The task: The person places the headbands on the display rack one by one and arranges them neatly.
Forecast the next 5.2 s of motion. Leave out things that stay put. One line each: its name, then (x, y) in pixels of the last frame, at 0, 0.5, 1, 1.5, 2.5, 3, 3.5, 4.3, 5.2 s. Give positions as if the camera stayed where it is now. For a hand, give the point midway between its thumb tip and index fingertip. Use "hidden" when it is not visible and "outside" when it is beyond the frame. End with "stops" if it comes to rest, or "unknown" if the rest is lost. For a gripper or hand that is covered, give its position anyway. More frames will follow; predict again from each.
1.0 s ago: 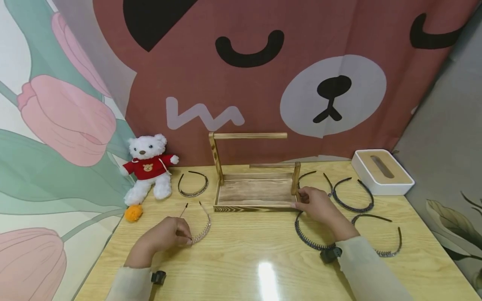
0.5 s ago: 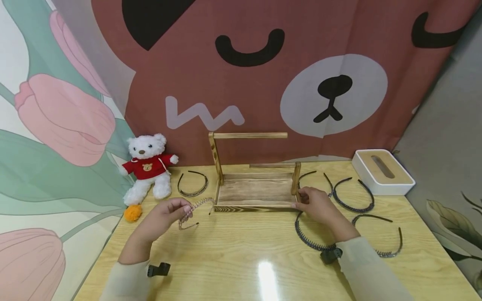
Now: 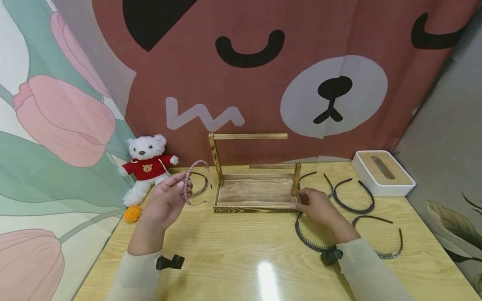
pink beaded headband: (188, 177) (184, 136) (207, 125) (219, 145) stops
silver rhinestone headband: (200, 191) (200, 191) (200, 191) (200, 191) (200, 191) (200, 191) (200, 191) (199, 192) (205, 206)
left hand: (188, 180) (184, 138) (206, 129) (219, 142) (221, 143) (221, 143) (202, 177) (196, 199) (202, 213)

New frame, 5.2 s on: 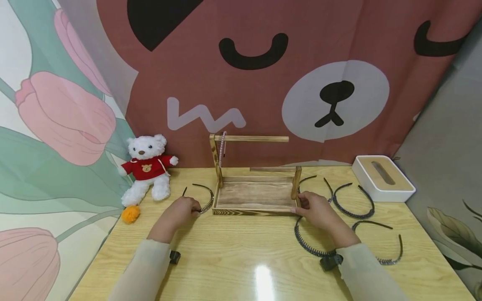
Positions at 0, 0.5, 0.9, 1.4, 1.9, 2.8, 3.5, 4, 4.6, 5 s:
silver rhinestone headband: (206, 207) (198, 184) (188, 178) (187, 174) (188, 167) (195, 121) (212, 141) (216, 147) stops
left hand: (200, 215) (199, 193) (188, 175) (185, 167) (186, 157) (192, 118) (210, 136) (215, 143) stops

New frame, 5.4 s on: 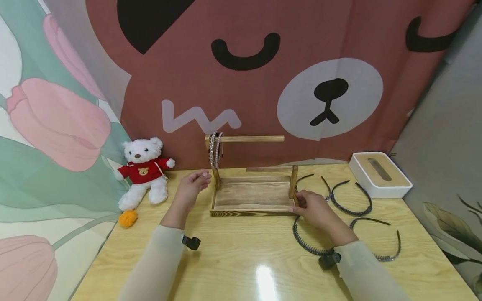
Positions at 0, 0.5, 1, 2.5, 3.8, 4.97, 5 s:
navy toothed headband: (306, 247) (306, 247) (306, 247) (310, 248) (325, 227) (327, 138) (326, 138)
left hand: (210, 172) (217, 198) stops
right hand: (294, 202) (294, 203) (294, 203) (320, 239) (343, 232) (332, 133) (331, 131)

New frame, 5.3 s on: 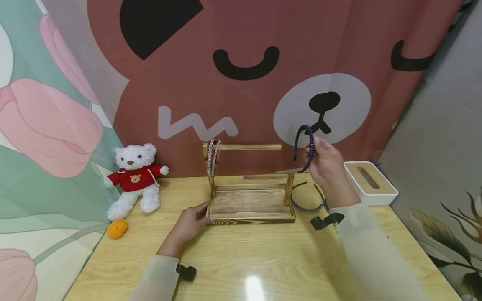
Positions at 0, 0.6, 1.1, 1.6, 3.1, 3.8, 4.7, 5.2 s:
navy toothed headband: (310, 145) (255, 148) (227, 156) (220, 157) stops
sparkly blue headband: (358, 250) (358, 250) (358, 250) (358, 250) (365, 255) (355, 249) (324, 249) (327, 203)
right hand: (315, 137) (259, 143) (229, 151) (223, 152) (345, 230) (360, 252) (332, 256) (333, 217)

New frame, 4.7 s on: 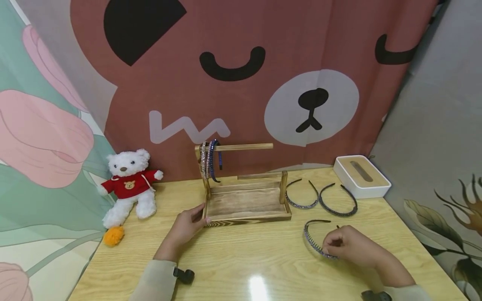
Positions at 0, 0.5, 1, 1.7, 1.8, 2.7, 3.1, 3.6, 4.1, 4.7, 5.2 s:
sparkly blue headband: (316, 246) (316, 200) (319, 171) (299, 141) (294, 140) (226, 155) (221, 157) stops
right hand: (327, 252) (326, 213) (324, 171) (304, 135) (299, 135) (227, 148) (223, 150) (221, 151) (225, 154) (275, 205) (337, 212)

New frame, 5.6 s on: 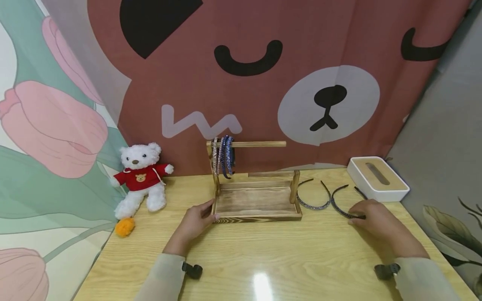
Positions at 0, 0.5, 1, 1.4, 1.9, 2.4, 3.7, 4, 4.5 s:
dark beaded headband: (348, 215) (345, 222) (340, 235) (343, 210) (358, 188) (353, 168) (293, 145) (267, 149) (236, 153)
right hand: (351, 218) (354, 229) (349, 242) (353, 220) (361, 190) (357, 165) (294, 136) (268, 138) (239, 144)

